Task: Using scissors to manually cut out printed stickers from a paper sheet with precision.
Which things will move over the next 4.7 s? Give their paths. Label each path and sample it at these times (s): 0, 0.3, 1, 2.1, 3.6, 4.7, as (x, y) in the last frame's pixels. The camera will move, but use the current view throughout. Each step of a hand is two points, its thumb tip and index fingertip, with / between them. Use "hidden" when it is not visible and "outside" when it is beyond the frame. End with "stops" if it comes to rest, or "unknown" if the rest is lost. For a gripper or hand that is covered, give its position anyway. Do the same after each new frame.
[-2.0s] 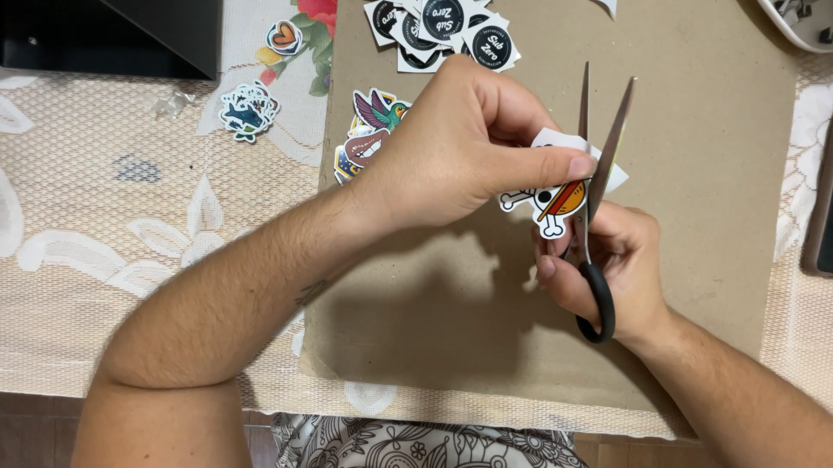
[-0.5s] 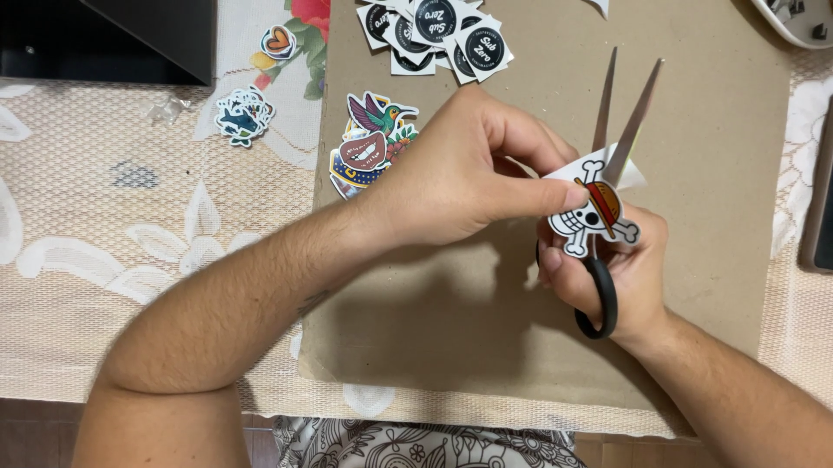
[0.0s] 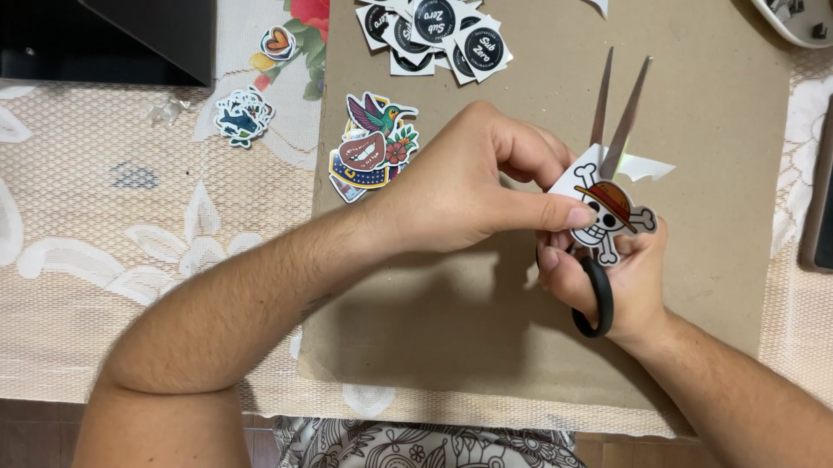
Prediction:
straw-hat skull sticker: (601, 214) (601, 210) (571, 190) (538, 160) (562, 153) (568, 123)
white paper offcut: (640, 166) (643, 170) hidden hidden (599, 126) (609, 106)
left hand: (593, 221)/(573, 229) (588, 209)/(582, 218) (572, 167)/(570, 167) (572, 124)/(557, 137) (592, 171)/(568, 206) (578, 143)/(545, 163)

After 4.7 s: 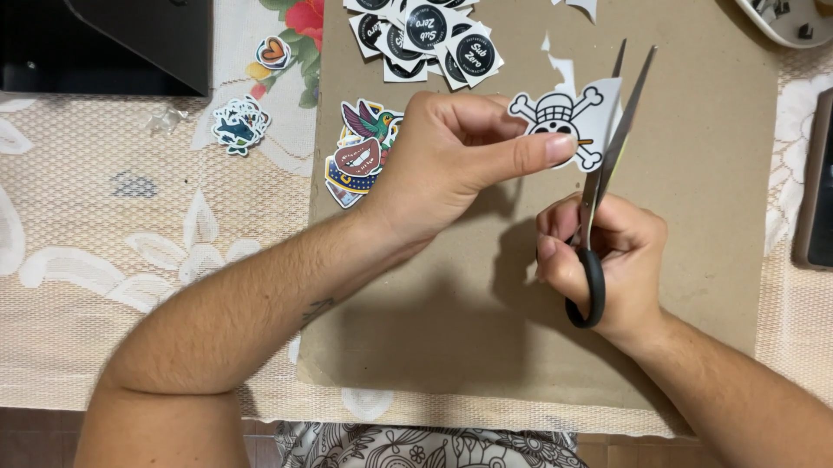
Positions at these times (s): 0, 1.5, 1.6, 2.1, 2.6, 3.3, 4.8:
black-handled scissors: (592, 198) (574, 211) (574, 211) (581, 208) (589, 203) (576, 207) (574, 212)
straw-hat skull sticker: (557, 127) (563, 139) (563, 139) (568, 144) (568, 144) (565, 134) (569, 153)
white paper offcut: (596, 110) (616, 151) (615, 151) (628, 144) (627, 134) (619, 153) (615, 184)
left hand: (567, 147)/(535, 167) (570, 152)/(551, 160) (572, 149)/(547, 161) (571, 160)/(566, 153) (572, 165)/(561, 165) (567, 137)/(555, 136) (567, 146)/(554, 154)
right hand: (538, 238)/(565, 251) (525, 254)/(556, 266) (525, 254)/(556, 263) (532, 249)/(557, 261) (537, 247)/(565, 258) (526, 255)/(559, 268) (528, 257)/(556, 266)

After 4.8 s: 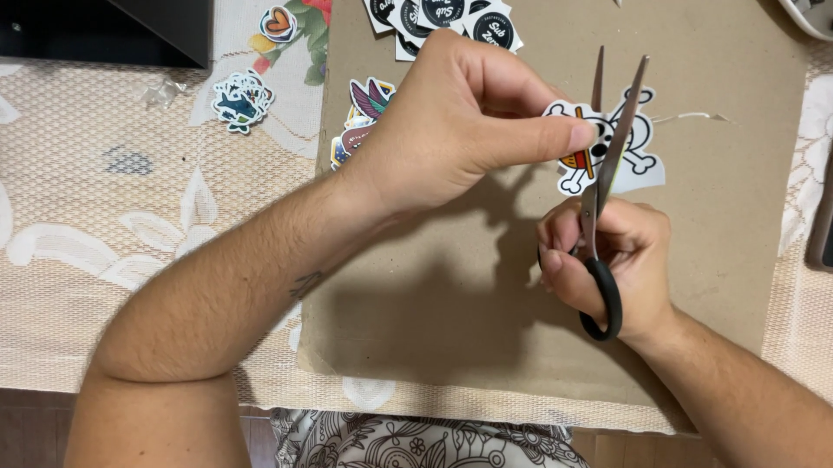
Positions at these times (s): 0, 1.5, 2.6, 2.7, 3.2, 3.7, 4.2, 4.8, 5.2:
black-handled scissors: (592, 204) (609, 204) (601, 198) (601, 198) (606, 193) (610, 189) stops
straw-hat skull sticker: (596, 140) (604, 148) (577, 172) (577, 171) (584, 174) (595, 180) (604, 186) (601, 188) (599, 200)
white paper offcut: (644, 175) (666, 152) (639, 164) (639, 164) (643, 154) (647, 156) (648, 148) (642, 148) (638, 158)
left hand: (595, 133)/(580, 141) (592, 156)/(595, 154) (598, 146)/(589, 166) (595, 148)/(586, 168) (601, 154)/(594, 180) (595, 170)/(595, 185) (593, 179)/(588, 187) (596, 147)/(589, 158) (598, 155)/(588, 172)
right hand: (541, 250)/(570, 260) (553, 240)/(588, 255) (544, 246)/(571, 253) (546, 247)/(572, 254) (548, 242)/(573, 255) (550, 243)/(572, 251) (554, 239)/(562, 250) (549, 239)/(559, 248) (551, 239)/(570, 269)

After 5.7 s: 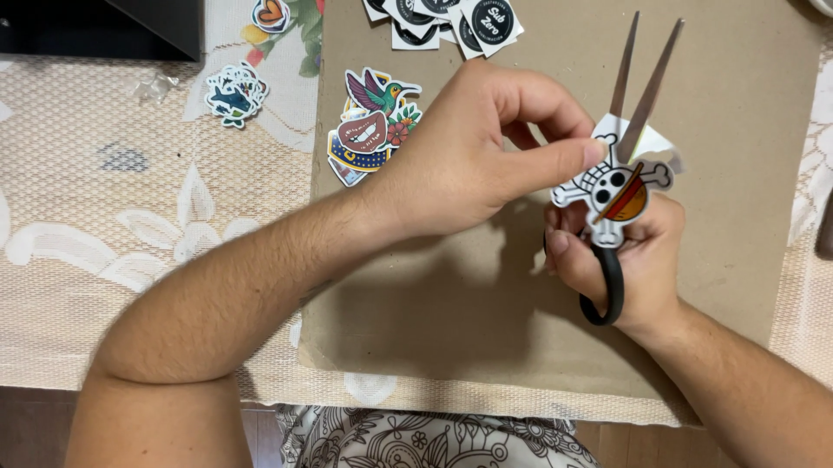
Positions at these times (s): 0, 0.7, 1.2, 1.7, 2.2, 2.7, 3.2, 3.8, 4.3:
black-handled scissors: (614, 172) (606, 174) (599, 187) (601, 184) (603, 177) (617, 164) (615, 175) stops
straw-hat skull sticker: (612, 190) (623, 186) (601, 209) (600, 209) (598, 201) (601, 185) (595, 189) (591, 188) (584, 178)
white paper offcut: (647, 139) (664, 132) (643, 166) (640, 164) (642, 160) (674, 125) (690, 123) (682, 124) (716, 128)
left hand: (604, 149)/(588, 166) (610, 170)/(590, 171) (591, 192)/(566, 195) (588, 186)/(570, 190) (586, 172)/(572, 173) (595, 159)/(600, 153) (606, 160)/(603, 159) (605, 161)/(602, 159) (604, 151)/(594, 154)
right hand: (551, 230)/(572, 244) (552, 225)/(567, 239) (546, 236)/(559, 256) (547, 232)/(573, 260) (548, 227)/(563, 243) (551, 212)/(562, 233) (555, 224)/(576, 224) (556, 224)/(576, 229) (557, 220)/(565, 217)

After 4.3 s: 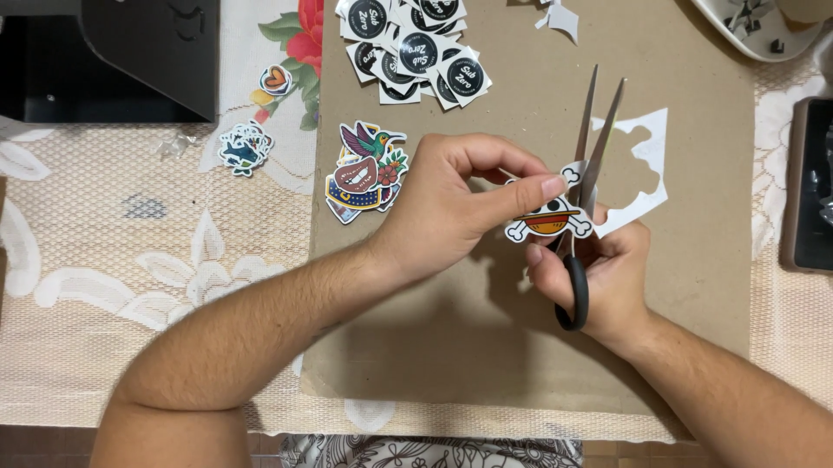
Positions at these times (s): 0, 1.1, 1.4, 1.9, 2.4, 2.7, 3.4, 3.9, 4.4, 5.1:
black-handled scissors: (579, 202) (569, 207) (570, 200) (620, 174) (625, 166) (644, 168) (580, 209) (580, 205) stops
straw-hat skull sticker: (547, 208) (526, 190) (529, 180) (528, 202) (531, 204) (540, 186) (540, 176) (542, 182) (535, 174) (533, 165)
white paper offcut: (649, 162) (678, 173) (643, 199) (558, 138) stops
left hand: (560, 185)/(554, 187) (553, 169)/(541, 166) (547, 159)/(534, 160) (550, 193)/(544, 165) (564, 206)/(541, 201) (557, 194)/(552, 191) (550, 174)/(527, 201) (554, 185)/(533, 201) (549, 173)/(531, 190) (544, 166)/(519, 186)
right hand: (534, 245)/(542, 242) (527, 253)/(542, 256) (526, 244)/(541, 254) (555, 203)/(582, 181) (560, 190)/(588, 183) (583, 179)/(613, 177) (517, 245)/(543, 253) (522, 241)/(548, 249) (522, 242)/(546, 256) (526, 240)/(550, 256)

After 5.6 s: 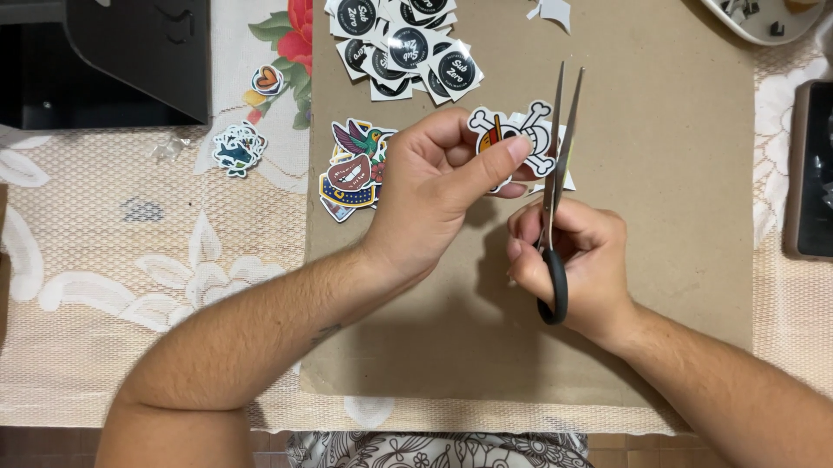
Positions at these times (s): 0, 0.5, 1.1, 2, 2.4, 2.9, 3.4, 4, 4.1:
black-handled scissors: (552, 199) (550, 195) (566, 177) (624, 201) (669, 186) (661, 169) stops
straw-hat skull sticker: (510, 143) (511, 141) (310, 195) hidden hidden (356, 187) stops
white paper offcut: (562, 156) (562, 156) (562, 156) (562, 156) (562, 156) (562, 156) (538, 99) (551, 123) (551, 123)
left hand: (522, 145)/(503, 158) (522, 145)/(501, 154) (319, 217)/(305, 172) (566, 199)/(572, 124) (476, 125)/(457, 117) (482, 324)/(482, 326) (472, 311)/(477, 321) (403, 253)/(414, 246) (362, 214)/(322, 144)
right hand: (511, 242)/(533, 255) (508, 241)/(528, 251) (522, 209)/(535, 228) (695, 219)/(600, 258) (621, 246)/(648, 177) (511, 260)/(485, 208) (513, 78)/(521, 6) (420, 195)/(421, 139) (378, 204)/(387, 131)

